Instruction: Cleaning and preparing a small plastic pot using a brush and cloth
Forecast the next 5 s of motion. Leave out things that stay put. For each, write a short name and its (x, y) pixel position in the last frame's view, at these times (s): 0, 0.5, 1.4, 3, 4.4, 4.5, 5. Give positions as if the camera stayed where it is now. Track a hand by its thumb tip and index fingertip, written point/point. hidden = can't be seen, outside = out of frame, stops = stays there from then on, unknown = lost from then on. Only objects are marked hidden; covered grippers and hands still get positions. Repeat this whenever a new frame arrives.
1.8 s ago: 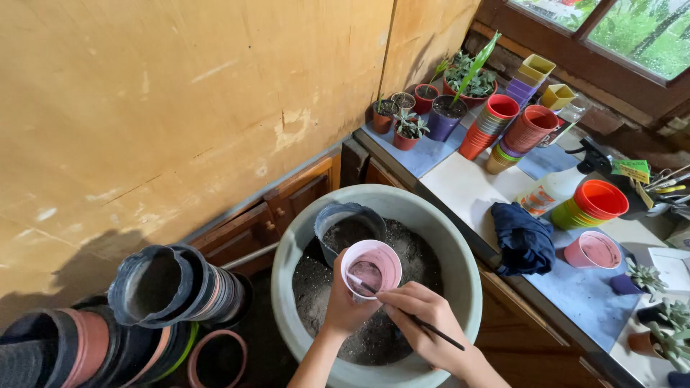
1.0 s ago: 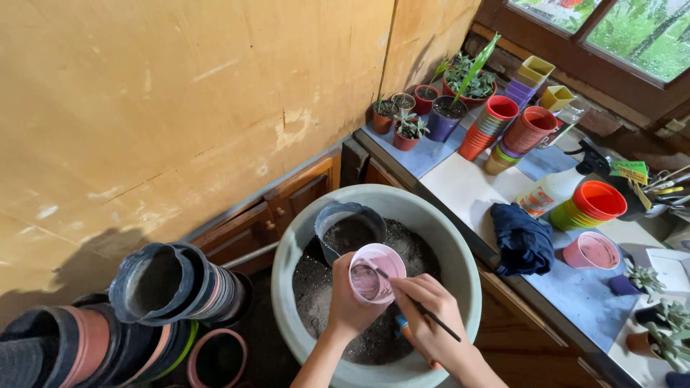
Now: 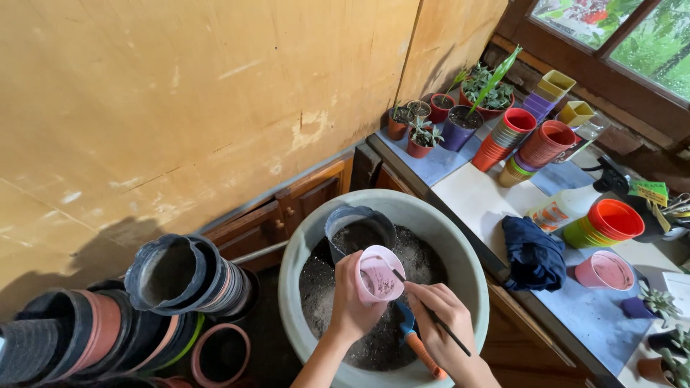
small pale pink plastic pot: (378, 274) (390, 279) (433, 291) (481, 274) (424, 257) (423, 257) (398, 272)
thin black paintbrush: (428, 309) (419, 315) (470, 328) hidden (488, 300) (487, 291) (529, 281)
left hand: (383, 292)/(361, 253) (391, 299)/(371, 259) (437, 309)/(417, 262) (490, 277)/(488, 257) (405, 267)/(434, 233) (416, 274)/(428, 234) (376, 281)/(396, 245)
right hand: (412, 298)/(404, 286) (402, 304)/(392, 294) (454, 307)/(448, 301) (503, 297)/(511, 310) (463, 291)/(454, 284) (469, 286)/(460, 282) (532, 285)/(530, 261)

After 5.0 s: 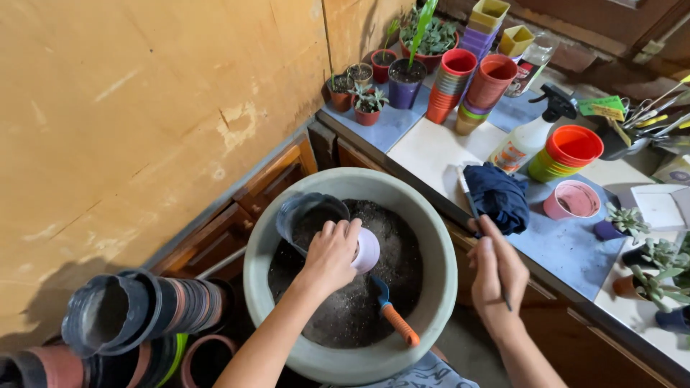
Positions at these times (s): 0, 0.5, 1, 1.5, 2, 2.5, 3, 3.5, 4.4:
small pale pink plastic pot: (364, 250) (354, 268) (360, 266) (378, 265) (385, 267) (383, 271) stops
thin black paintbrush: (483, 237) (432, 284) (426, 292) (434, 305) (425, 316) (427, 304) (429, 302) (421, 307) (425, 294)
left hand: (345, 264)/(357, 225) (353, 289)/(347, 238) (368, 286)/(353, 237) (347, 236)/(383, 243) (357, 238)/(378, 248) (356, 241)/(373, 253) (355, 241)/(376, 253) (355, 240)/(378, 253) (364, 244)/(384, 252)
right hand: (486, 241)/(483, 216) (419, 276)/(405, 261) (416, 287)/(398, 276) (414, 297)/(411, 289) (401, 309)/(397, 309) (404, 297)/(408, 301) (405, 288)/(415, 297) (398, 300)/(390, 291) (409, 275)/(393, 288)

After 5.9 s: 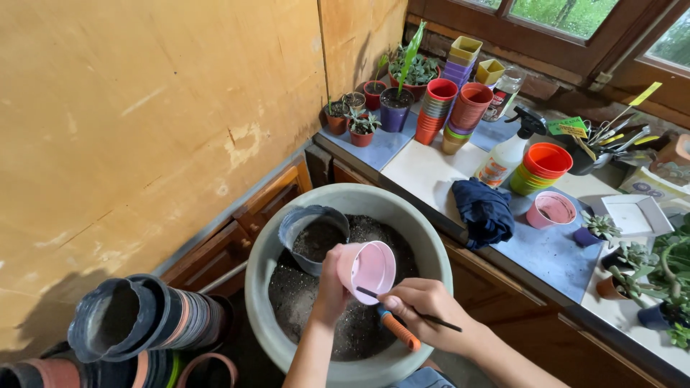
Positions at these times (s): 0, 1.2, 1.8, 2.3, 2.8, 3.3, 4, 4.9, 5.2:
small pale pink plastic pot: (369, 272) (377, 230) (353, 309) (381, 279) (379, 271) (383, 271) (383, 271) (377, 265) (358, 258)
thin black paintbrush: (406, 308) (460, 259) (466, 305) (418, 313) (427, 293) (422, 289) (437, 283) (426, 278) (482, 277)
left hand: (339, 245)/(366, 247) (378, 228)/(350, 201) (330, 280)/(356, 275) (348, 255)/(373, 251) (348, 246)/(369, 249) (353, 248)/(372, 249) (357, 247)/(358, 264) (352, 241)/(363, 258) (336, 239)/(361, 242)
right hand: (389, 304)/(380, 303) (448, 243)/(429, 235) (456, 296)/(437, 291) (401, 307)/(387, 305) (410, 292)/(398, 290) (406, 286)/(396, 287) (422, 279)/(413, 273) (416, 275)/(410, 271) (469, 269)/(454, 262)

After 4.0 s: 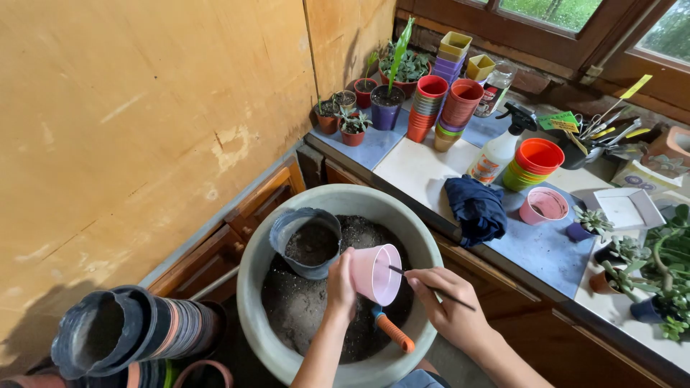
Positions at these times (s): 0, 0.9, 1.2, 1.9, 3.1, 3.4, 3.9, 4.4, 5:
small pale pink plastic pot: (376, 274) (370, 267) (351, 261) (373, 277) (381, 273) (403, 268) (389, 250) (354, 256) (383, 258)
thin black paintbrush: (429, 287) (418, 282) (473, 281) (405, 297) (459, 261) (439, 263) (435, 251) (448, 267) (457, 293)
left hand: (349, 250)/(351, 267) (344, 244)/(355, 261) (327, 243)/(354, 245) (345, 248)/(365, 249) (387, 285)/(352, 236) (418, 284)/(391, 239) (405, 255)/(342, 241) (324, 246)/(334, 263) (357, 238)/(361, 256)
right hand: (414, 283)/(405, 277) (407, 279)/(401, 274) (459, 273)/(444, 266) (389, 290)/(379, 278) (451, 258)/(441, 249) (434, 258)/(424, 252) (411, 241)/(401, 237) (432, 266)/(424, 257) (421, 273)/(413, 267)

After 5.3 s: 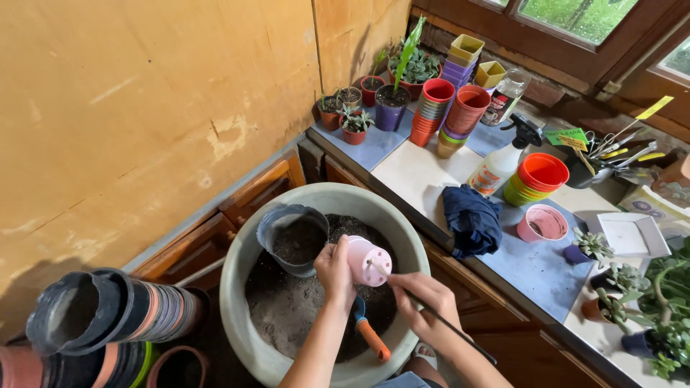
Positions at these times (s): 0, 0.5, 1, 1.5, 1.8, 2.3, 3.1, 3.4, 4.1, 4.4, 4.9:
small pale pink plastic pot: (368, 262) (360, 266) (353, 266) (350, 266) (344, 262) (340, 259) (337, 259) (337, 261) (343, 268) (341, 267) (346, 269)
thin black paintbrush: (433, 311) (428, 308) (426, 314) (416, 312) (417, 283) (412, 313) (405, 308) (410, 302) (406, 297) (420, 305) (418, 301)
left hand: (343, 236)/(342, 257) (334, 240)/(332, 262) (328, 241)/(326, 266) (325, 240)/(322, 263) (317, 238)/(317, 261) (313, 236)/(315, 258) (310, 236)/(310, 260) (311, 237)/(313, 259) (316, 245)/(318, 267) (314, 244)/(314, 269) (320, 246)/(321, 268)
right hand: (398, 288)/(389, 281) (395, 287)/(384, 278) (388, 296)/(377, 290) (373, 288)/(358, 280) (396, 274)/(386, 270) (373, 296)/(360, 291) (368, 297)/(354, 295) (375, 287)/(360, 283) (375, 277)/(364, 268) (384, 284)/(374, 278) (382, 283)/(372, 277)

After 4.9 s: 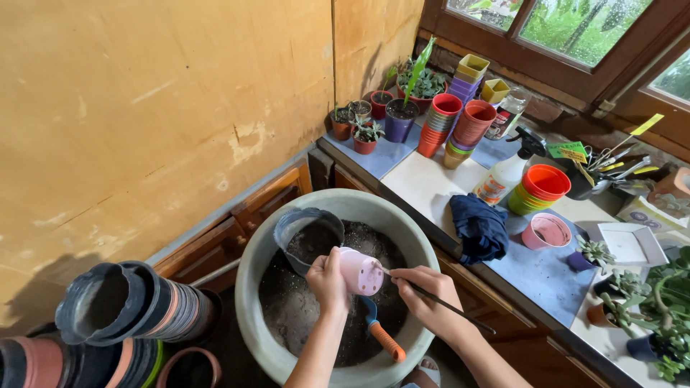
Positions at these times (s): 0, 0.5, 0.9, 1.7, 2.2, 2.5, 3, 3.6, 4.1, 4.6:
small pale pink plastic pot: (360, 272) (364, 265) (360, 264) (373, 291) (384, 260) (402, 249) (446, 248) (457, 280) (456, 279) (442, 284)
thin black paintbrush: (436, 299) (445, 299) (551, 263) (557, 267) stops
dark blue cloth: (479, 227) (479, 227) (479, 227) (479, 227) (470, 220) (486, 238) (472, 270) (483, 303) (484, 287) (472, 275)
left hand: (335, 248)/(336, 270) (340, 241)/(340, 264) (335, 242)/(342, 251) (363, 287)/(363, 285) (384, 271)/(380, 272) (402, 260)/(393, 269) (451, 271)/(470, 245) (455, 285)/(441, 283) (455, 282)/(436, 280) (451, 277)/(461, 273)
right hand: (400, 281)/(390, 276) (406, 275)/(395, 267) (515, 266)/(509, 283) (519, 269)/(529, 280) (465, 238)/(475, 212) (494, 253)/(513, 228) (455, 299)/(478, 250) (483, 292)/(469, 271) (481, 292)/(476, 277) (470, 297)/(455, 253)

